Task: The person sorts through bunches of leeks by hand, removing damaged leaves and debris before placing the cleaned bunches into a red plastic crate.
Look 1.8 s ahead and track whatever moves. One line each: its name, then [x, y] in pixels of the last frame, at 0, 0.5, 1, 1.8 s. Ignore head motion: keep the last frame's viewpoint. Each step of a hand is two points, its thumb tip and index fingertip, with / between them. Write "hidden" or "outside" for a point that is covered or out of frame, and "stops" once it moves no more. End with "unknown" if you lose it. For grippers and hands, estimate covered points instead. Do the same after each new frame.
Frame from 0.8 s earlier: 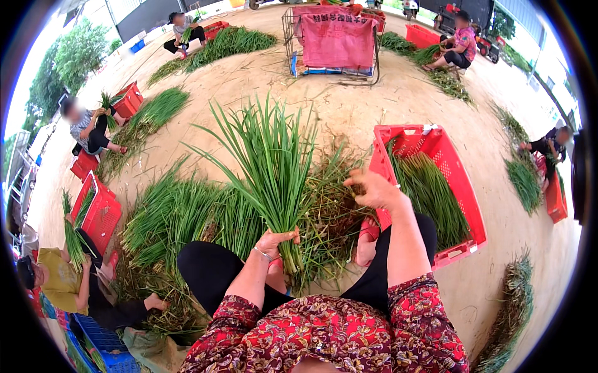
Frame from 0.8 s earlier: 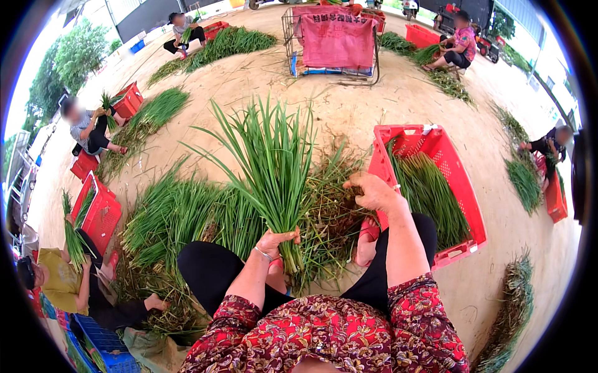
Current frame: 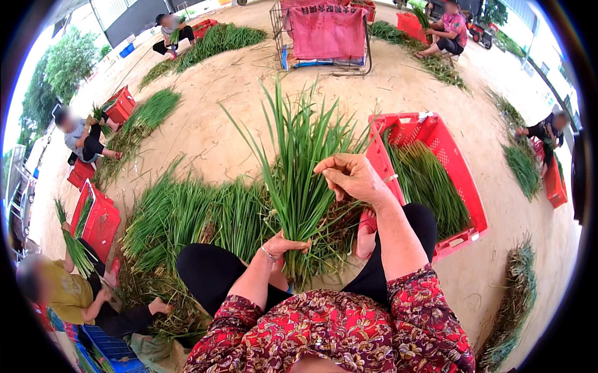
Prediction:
right hand: [327, 171]/[319, 172] [318, 184]/[317, 181] [343, 155]/[347, 152] [301, 202]/[297, 183]

